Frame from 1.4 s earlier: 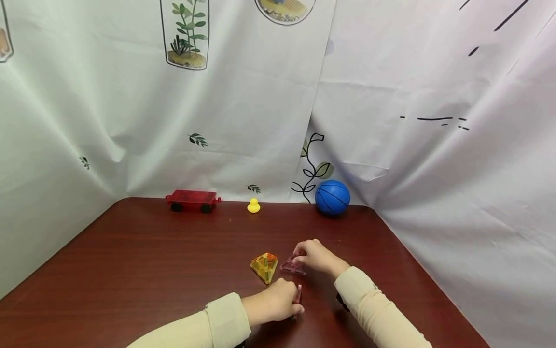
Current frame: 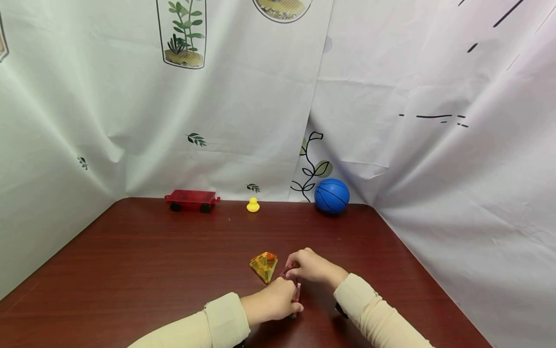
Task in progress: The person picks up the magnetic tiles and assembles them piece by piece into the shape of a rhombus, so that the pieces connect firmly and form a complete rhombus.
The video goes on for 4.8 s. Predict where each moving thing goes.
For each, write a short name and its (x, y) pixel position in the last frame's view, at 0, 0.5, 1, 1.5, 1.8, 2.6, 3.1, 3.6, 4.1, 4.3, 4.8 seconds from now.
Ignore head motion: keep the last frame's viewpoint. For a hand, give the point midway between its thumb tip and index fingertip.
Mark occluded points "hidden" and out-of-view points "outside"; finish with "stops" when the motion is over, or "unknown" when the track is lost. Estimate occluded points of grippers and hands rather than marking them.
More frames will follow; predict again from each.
pink triangular magnetic tile: (288, 274) (292, 278) (295, 281) (296, 281) (295, 282) hidden hidden hidden hidden hidden hidden
green and pink magnetic tile pyramid: (297, 293) (296, 294) (294, 294) (294, 294) (292, 294) (286, 294) (286, 293) (288, 285) (293, 277) (295, 274) (295, 270)
left hand: (294, 316) (292, 315) (289, 314) (287, 313) (282, 309) (252, 257) (260, 264) (261, 263) (261, 266) stops
right hand: (282, 278) (283, 281) (288, 283) (291, 282) (295, 284) (286, 293) (288, 293) (289, 284) (295, 275) (295, 272) (296, 269)

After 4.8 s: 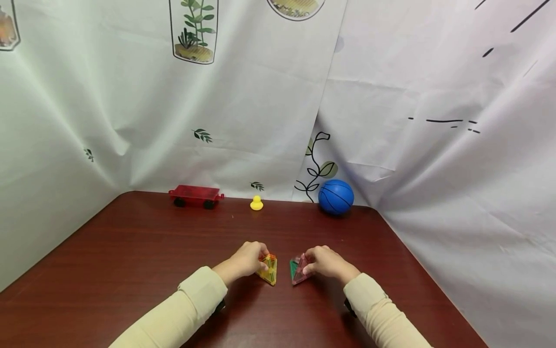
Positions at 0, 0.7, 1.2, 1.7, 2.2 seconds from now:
right hand: (299, 269) (293, 269) (291, 269) (287, 269) (282, 268)

